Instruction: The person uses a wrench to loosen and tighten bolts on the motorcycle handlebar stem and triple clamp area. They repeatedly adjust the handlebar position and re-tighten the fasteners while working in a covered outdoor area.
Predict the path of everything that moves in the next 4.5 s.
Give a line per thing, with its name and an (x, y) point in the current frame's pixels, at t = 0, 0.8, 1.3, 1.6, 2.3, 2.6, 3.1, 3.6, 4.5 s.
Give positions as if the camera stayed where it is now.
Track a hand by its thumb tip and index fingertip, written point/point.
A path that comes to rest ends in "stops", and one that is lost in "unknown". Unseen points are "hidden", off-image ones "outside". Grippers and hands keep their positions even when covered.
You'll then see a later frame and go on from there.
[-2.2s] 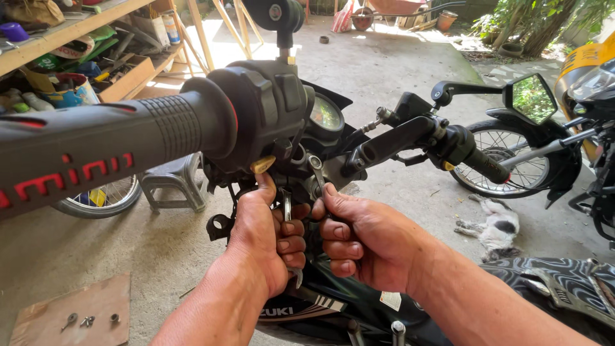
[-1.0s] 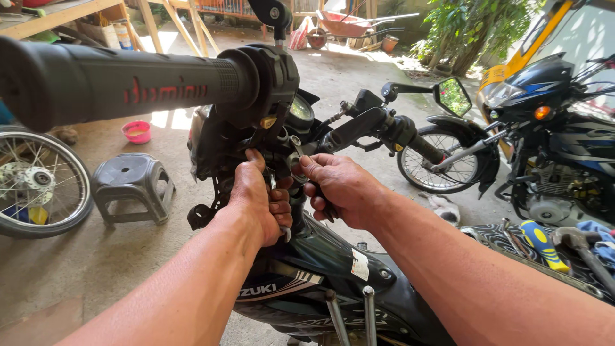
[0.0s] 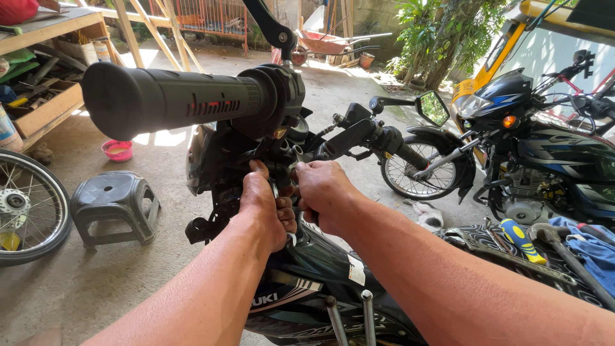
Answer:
shiny open-end wrench: (281, 206) (279, 206) (279, 208) (279, 206) (281, 209) (280, 208) (281, 211) (275, 209) (281, 230)
left hand: (249, 156)/(288, 190) (247, 156)/(286, 191) (245, 156)/(280, 192) (246, 157)/(280, 191) (246, 156)/(280, 187) (245, 155)/(280, 188) (251, 159)/(280, 188) (267, 172)/(280, 184) (274, 193)/(278, 179)

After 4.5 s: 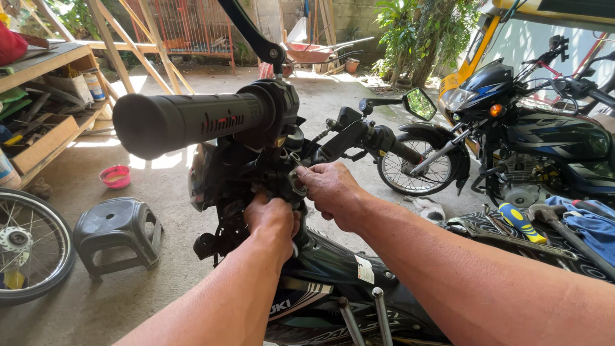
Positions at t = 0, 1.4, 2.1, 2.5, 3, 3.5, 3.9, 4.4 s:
dark steel combination wrench: (302, 170) (308, 179) (315, 194) (321, 199) (325, 190) stops
shiny open-end wrench: (291, 235) (292, 231) (325, 207) (343, 205) (471, 218) (515, 234) (506, 229) (521, 240)
left hand: (281, 200)/(283, 187) (289, 195)/(311, 205) (320, 177)/(332, 184) (312, 162)/(325, 182) (323, 173)/(335, 183) (321, 178)/(332, 183) (319, 176)/(326, 184) (323, 177)/(324, 183)
right hand: (298, 168)/(297, 187) (311, 174)/(307, 196) (326, 214)/(321, 206) (348, 216)/(335, 211) (467, 226)/(465, 223) (512, 240)/(515, 235) (513, 237)/(513, 231) (369, 197)/(359, 197)

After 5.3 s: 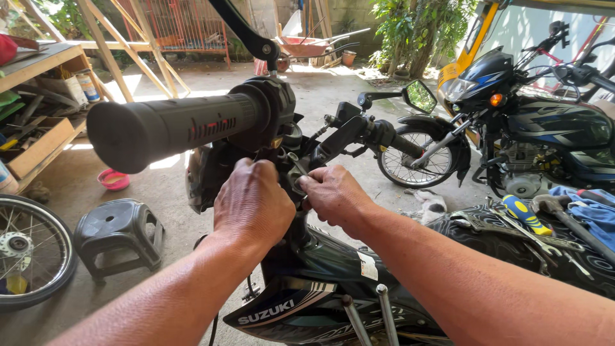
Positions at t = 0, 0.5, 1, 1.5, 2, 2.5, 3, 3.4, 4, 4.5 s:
dark steel combination wrench: (304, 173) (303, 172) (299, 172) (295, 177) hidden hidden hidden hidden (342, 123) (302, 68)
motorcycle handlebar with grips and mirrors: (296, 136) (296, 136) (296, 138) (284, 137) (293, 131) (277, 141) (309, 139) (282, 137) (277, 143) (287, 136)
left hand: (277, 188)/(269, 182) (236, 129)/(256, 137) (220, 76)/(188, 94) (223, 98)/(186, 102) (209, 83)/(211, 93) (87, 199)/(155, 151) (282, 111)/(275, 119) (273, 100)/(244, 109) (280, 90)/(268, 111) (177, 6)/(190, 42)
right hand: (299, 179)/(298, 196) (300, 177)/(301, 192) (290, 173)/(304, 187) (289, 182)/(302, 190) (270, 191)/(283, 191) (272, 190)/(283, 188) (273, 185)/(280, 182) (309, 195)/(316, 197) (323, 115)/(313, 130) (279, 82)/(269, 85)

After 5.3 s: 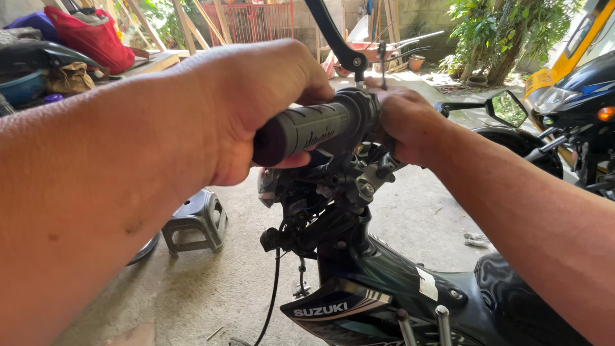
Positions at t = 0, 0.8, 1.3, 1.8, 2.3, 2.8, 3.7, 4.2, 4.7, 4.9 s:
dark steel combination wrench: (383, 79) (377, 202) (373, 199) (370, 201) (367, 191) (364, 192) (361, 187) (369, 189) (377, 187) (378, 185)
motorcycle handlebar with grips and mirrors: (356, 152) (375, 150) (375, 150) (381, 156) (376, 159) (365, 160) (381, 156) (378, 161) (386, 159) (388, 159)
left hand: (332, 75)/(329, 95) (345, 193)/(356, 197) (311, 119)/(310, 137) (324, 144)/(305, 135) (332, 150)/(321, 109) (305, 139)/(295, 114) (263, 135)/(247, 116) (286, 132)/(285, 119) (272, 152)/(263, 142) (271, 163)/(260, 153)
right hand: (374, 93)/(357, 97) (367, 189)/(359, 200) (363, 181)/(357, 190) (359, 177)/(355, 188) (371, 175)/(365, 181) (359, 175)/(368, 183) (356, 172)/(369, 183) (361, 173)/(378, 187) (365, 175)/(391, 189) (365, 174)/(391, 188)

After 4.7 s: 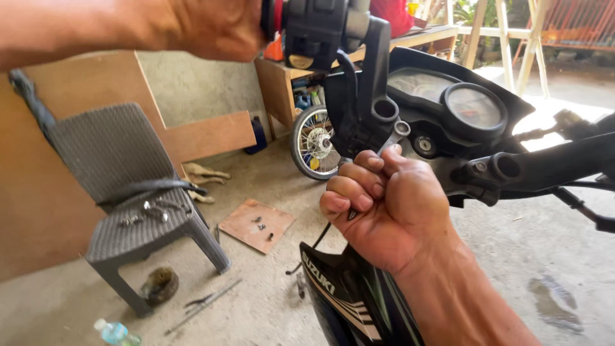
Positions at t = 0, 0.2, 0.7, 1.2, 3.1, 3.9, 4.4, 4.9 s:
dark steel combination wrench: (380, 163) (388, 164) (388, 157) (390, 148) (371, 167) (332, 275) (362, 280) (366, 256)
motorcycle handlebar with grips and mirrors: (425, 139) (429, 141) (420, 137) (408, 125) hidden hidden (457, 180) (457, 180)
left hand: (245, 43)/(249, 34) (239, 52)/(243, 43) (233, 66)/(238, 61) (221, 68)/(228, 65) unknown
right hand: (388, 147)/(383, 171) (393, 148)/(389, 172) (390, 151)/(378, 154) (398, 146)/(380, 136) (379, 160)/(366, 168) (340, 255)/(319, 259) (360, 268)/(343, 275) (366, 245)/(348, 262)

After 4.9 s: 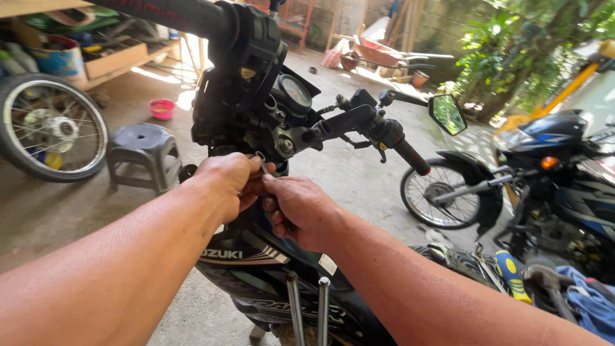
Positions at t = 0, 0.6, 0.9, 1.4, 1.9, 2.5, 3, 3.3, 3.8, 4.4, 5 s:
dark steel combination wrench: (271, 183) (259, 174) (259, 180) (262, 181) (252, 181) (255, 184) (253, 186) (255, 183) (248, 183) stops
shiny open-end wrench: hidden hidden hidden (491, 288) (491, 288) (491, 288) (491, 288) (491, 288) (491, 288) (491, 288) (503, 283)
left hand: (258, 160)/(266, 163) (260, 144)/(263, 146) (258, 147)/(261, 149) (257, 151)/(261, 151) (262, 152)/(270, 155) (256, 156)/(259, 152) stops
right hand: (267, 176)/(260, 193) (258, 172)/(249, 181) (257, 169)/(248, 180) (261, 171)/(252, 182) (252, 169)/(242, 186) (326, 291)/(316, 305) outside outside (507, 309)/(509, 298) (490, 292)/(484, 275) (507, 291)/(507, 285)

